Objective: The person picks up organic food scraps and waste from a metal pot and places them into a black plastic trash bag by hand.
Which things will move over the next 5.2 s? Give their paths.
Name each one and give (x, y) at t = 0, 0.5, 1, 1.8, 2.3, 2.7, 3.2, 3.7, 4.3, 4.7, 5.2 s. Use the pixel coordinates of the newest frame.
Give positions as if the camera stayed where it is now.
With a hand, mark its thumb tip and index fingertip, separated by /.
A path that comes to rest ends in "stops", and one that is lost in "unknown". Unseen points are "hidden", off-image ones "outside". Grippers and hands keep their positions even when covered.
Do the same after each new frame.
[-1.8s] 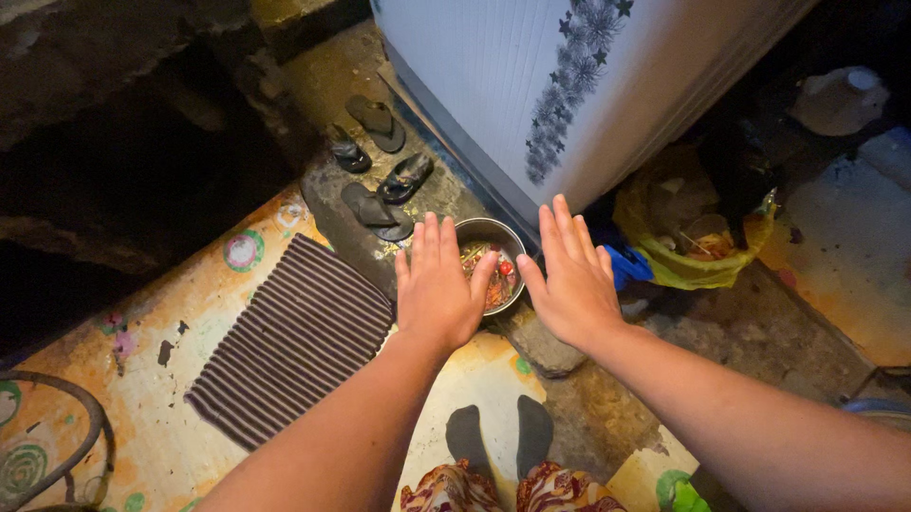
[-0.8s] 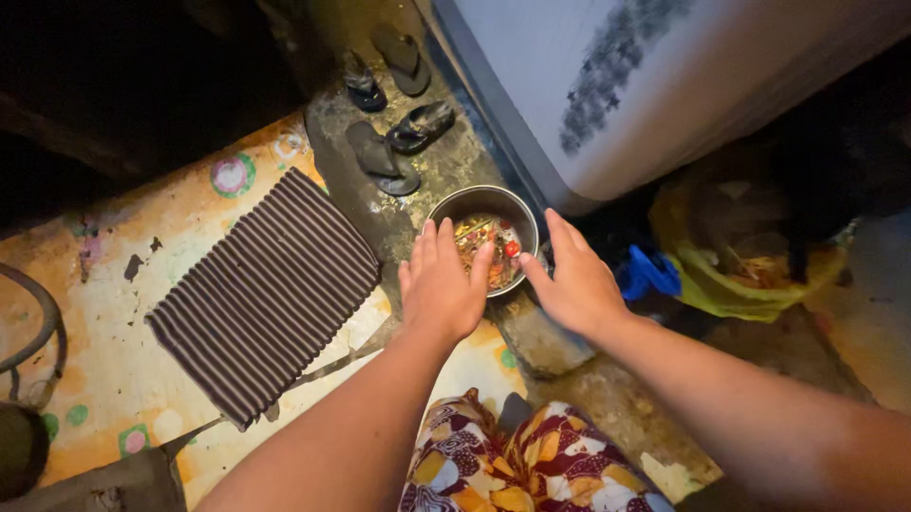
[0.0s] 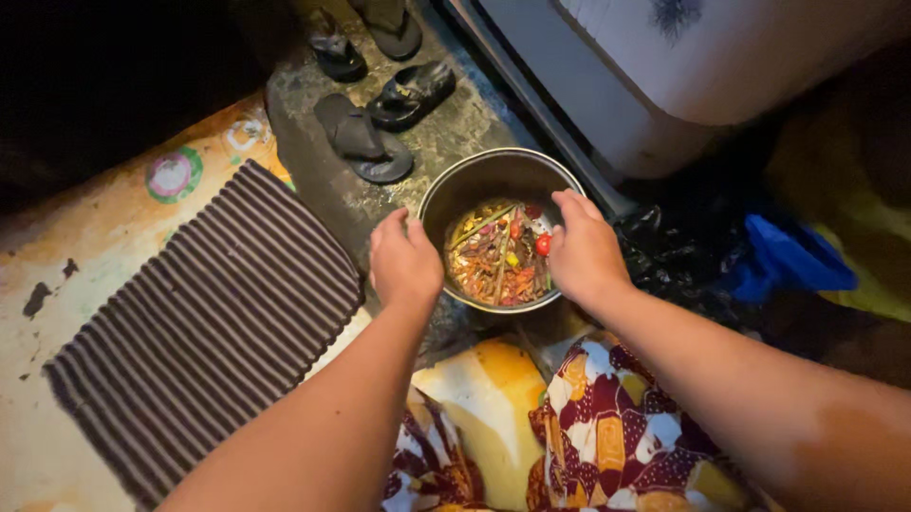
black plastic bag: (662, 249) (662, 249) (662, 249) (693, 248) (691, 253) (716, 242) (752, 212) (703, 186) (567, 230) (544, 234) (565, 230)
left hand: (414, 219)/(401, 208) (408, 237)/(397, 219) (462, 248)/(445, 228) (673, 283)/(675, 228) (668, 288)/(657, 227) (678, 305)/(682, 247) (675, 281)/(655, 229) (622, 224)/(628, 183) (534, 203)/(570, 223) (476, 238)/(513, 237) (526, 228)/(524, 254)
right hand: (557, 227)/(558, 192) (572, 234)/(571, 201) (559, 251)/(560, 231) (689, 272)/(710, 236) (748, 230)/(763, 219) (805, 205)/(794, 204) (851, 183)/(792, 209) (792, 160)/(708, 161) (596, 205)/(594, 195) (624, 187)/(620, 206) (647, 201)/(586, 203)

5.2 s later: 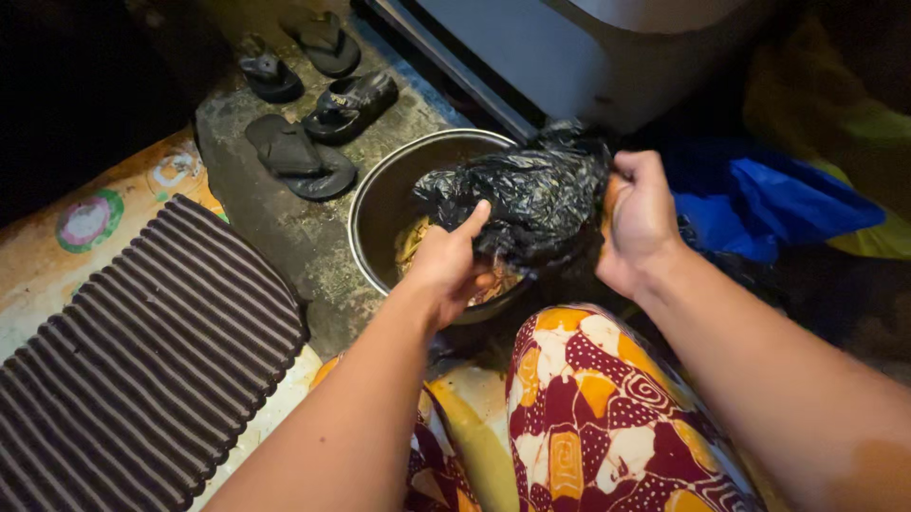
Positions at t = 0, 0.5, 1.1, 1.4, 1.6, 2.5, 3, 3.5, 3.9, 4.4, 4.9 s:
black plastic bag: (527, 199) (498, 225) (448, 237) (439, 237) (441, 238) (409, 323) (493, 330) (600, 358) stops
black plastic bag: hidden hidden hidden hidden hidden (627, 213) (627, 213) (627, 213) (644, 194) (624, 204) (649, 187)
black plastic bag: (678, 261) (678, 261) (678, 261) (678, 261) (678, 261) (678, 261) (678, 261) (694, 277) (713, 259) (712, 273) (720, 262)
left hand: (485, 205)/(487, 236) (446, 177)/(391, 171) (390, 189)/(375, 179) (426, 236)/(377, 182) (441, 252)/(400, 161) (382, 279)/(379, 223) (479, 259)/(495, 229) (618, 280)/(649, 233) (632, 275)/(629, 235) (586, 205)/(575, 200) (678, 277)/(657, 202)
right hand: (611, 149)/(545, 162) (483, 275)/(471, 255) (464, 269)/(473, 253) (447, 224)/(455, 216) (454, 274)/(455, 220) (433, 308)/(398, 275) (666, 198)/(678, 173) (656, 221)/(659, 217) (731, 167)/(722, 156) (660, 284)/(673, 179) (712, 215)/(720, 203)

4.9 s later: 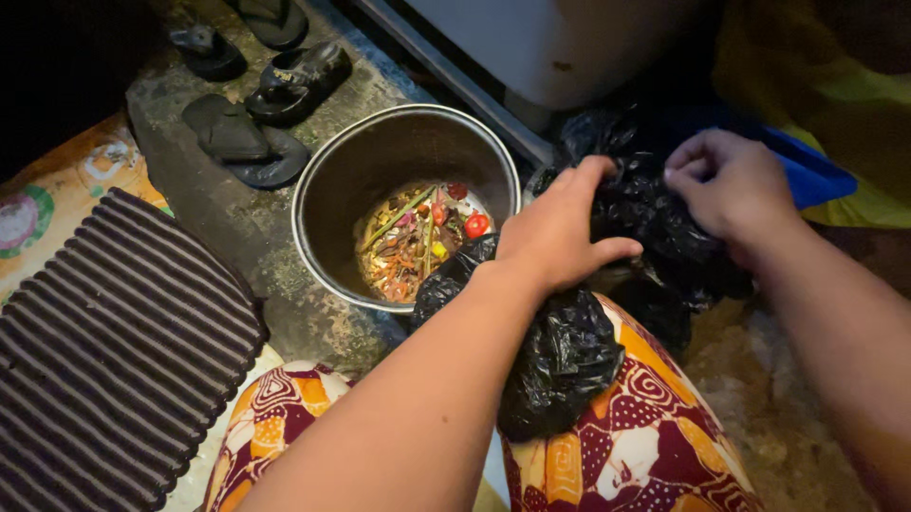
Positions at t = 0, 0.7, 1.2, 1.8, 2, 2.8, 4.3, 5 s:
black plastic bag: (598, 156) (595, 164) (587, 159) (587, 189) (587, 189) (584, 200) (515, 189) (492, 170)
black plastic bag: (669, 235) (716, 203) (727, 169) (721, 253) (707, 261) (646, 209) stops
left hand: (632, 250)/(608, 172) (616, 238)/(605, 193) (597, 229)/(589, 179) (666, 252)/(685, 226) (666, 272)/(669, 241) (552, 199)/(542, 189) (464, 114)/(494, 154) (477, 233)/(487, 240)
right hand: (670, 179)/(677, 166) (688, 177)/(713, 91) (810, 113)/(857, 70) (635, 156)/(627, 128) (648, 211)/(638, 186) (641, 237)/(616, 224) (533, 177)/(540, 156) (502, 86)/(503, 99)

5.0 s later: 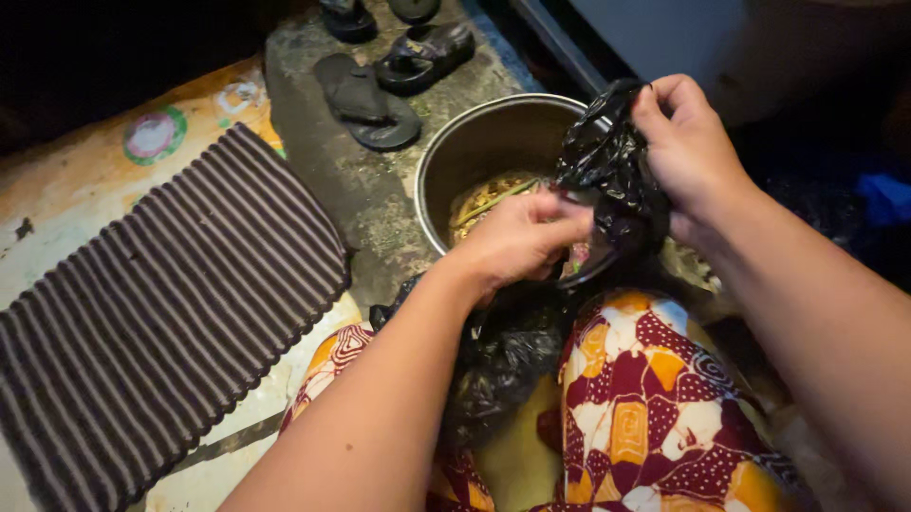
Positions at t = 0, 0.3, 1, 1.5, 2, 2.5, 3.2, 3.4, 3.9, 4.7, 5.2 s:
black plastic bag: (498, 363) (498, 363) (498, 363) (498, 363) (498, 363) (498, 363) (350, 267) (341, 277) (426, 297) (375, 277) (397, 291)
black plastic bag: (609, 168) (548, 192) (461, 191) (509, 214) (513, 177) (468, 195) (551, 228) (549, 197) (649, 186) (570, 231) (563, 237)
left hand: (592, 220)/(594, 231) (564, 226)/(564, 218) (381, 157)/(391, 146) (432, 210)/(447, 219) (411, 127)/(395, 177) (432, 201)/(440, 201) (521, 214)/(552, 211) (523, 230)/(526, 232) (377, 191)/(352, 185) (435, 203)/(404, 201) (426, 208)/(410, 204)
right hand: (642, 89)/(639, 102) (585, 118)/(584, 132) (543, 182)/(545, 192) (545, 131)/(529, 120) (537, 117)/(536, 96) (454, 271)/(458, 254) (471, 248)/(456, 259) (502, 210)/(486, 218) (570, 149)/(557, 151) (552, 221)/(549, 221) (550, 241)/(550, 240)

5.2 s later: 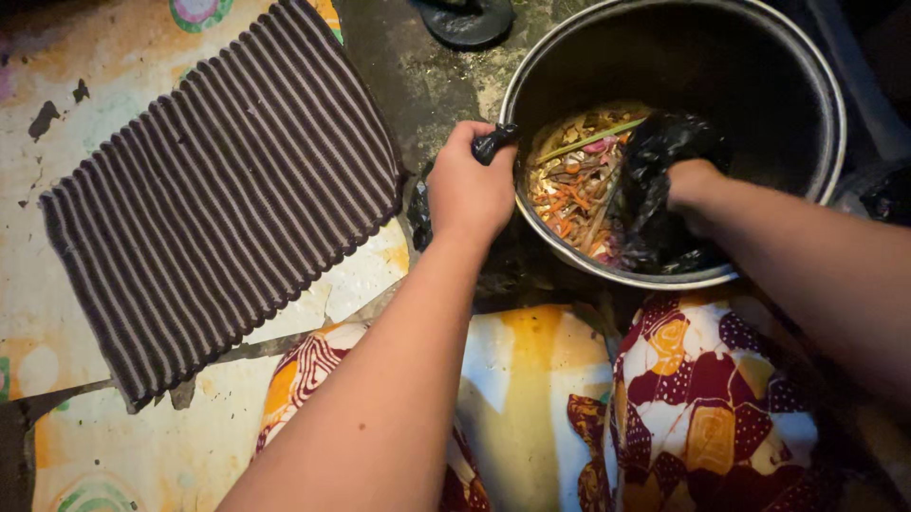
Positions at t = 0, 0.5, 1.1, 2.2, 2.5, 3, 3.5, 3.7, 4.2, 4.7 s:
black plastic bag: (463, 235) (469, 236) (468, 236) (449, 160) (465, 154) (441, 174) (440, 178) (446, 175) (475, 168) (465, 179)
black plastic bag: (662, 192) (628, 207) (640, 200) (712, 154) (615, 198) (594, 160) (528, 123) (561, 142) (662, 129) (521, 134)
handful of food scraps: (601, 196) hidden hidden (605, 104) (525, 174) hidden hidden hidden (452, 218) (452, 218)
left hand: (510, 144)/(492, 136) (508, 147)/(493, 140) (508, 148)/(488, 141) (394, 52)/(411, 64) (472, 26)/(474, 71) (535, 81)/(598, 45) (334, 100)/(370, 101) (361, 111)/(399, 99) (385, 97)/(432, 88) (391, 103)/(434, 96)
right hand: (645, 196)/(645, 194) (629, 230)/(635, 222) (659, 209)/(662, 203) (618, 99)/(598, 117) (563, 134)/(551, 153) (537, 163)/(559, 169) (538, 166)/(536, 168) (547, 143)/(538, 144) (563, 136)/(549, 132) (476, 135)/(460, 135)

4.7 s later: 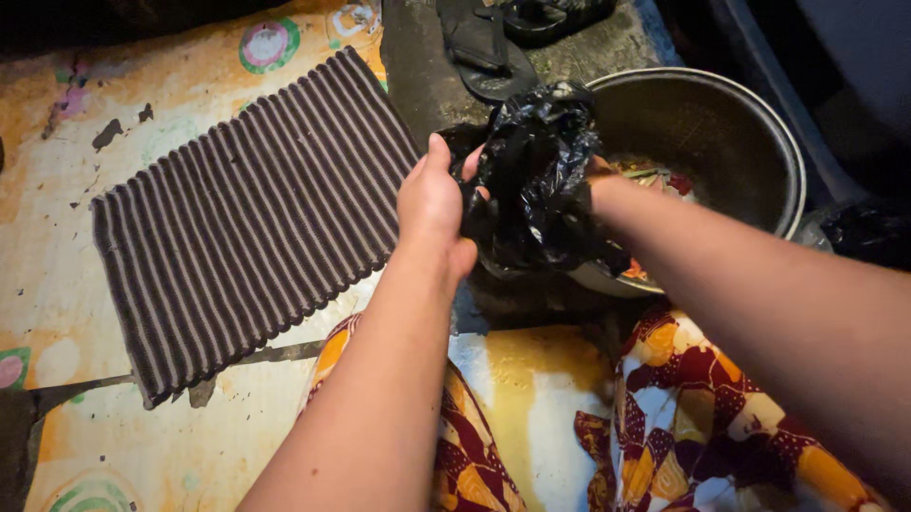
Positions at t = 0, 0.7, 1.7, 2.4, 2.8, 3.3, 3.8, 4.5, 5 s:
black plastic bag: (544, 171) (597, 183) (687, 203) (638, 211) (674, 206) (634, 215) (630, 232) (688, 190) (725, 180)
food scraps with green stalks: hidden hidden (601, 226) (601, 226) (601, 226) (608, 251) (604, 230) (732, 92) (779, 85)
left hand: (434, 136)/(471, 134) (418, 156)/(444, 148) (544, 183)/(504, 160) (535, 207)/(512, 174) (435, 155)/(425, 157) (410, 154)/(430, 171) (421, 154)/(441, 173) (459, 156)/(461, 178) (443, 150)/(451, 174)
right hand: (505, 168)/(490, 168) (569, 186)/(551, 179) (648, 197)/(641, 184) (621, 237)/(612, 218) (625, 241)/(612, 220) (628, 240)/(609, 219) (617, 234)/(607, 228) (631, 148)/(607, 142) (612, 137)/(586, 128)

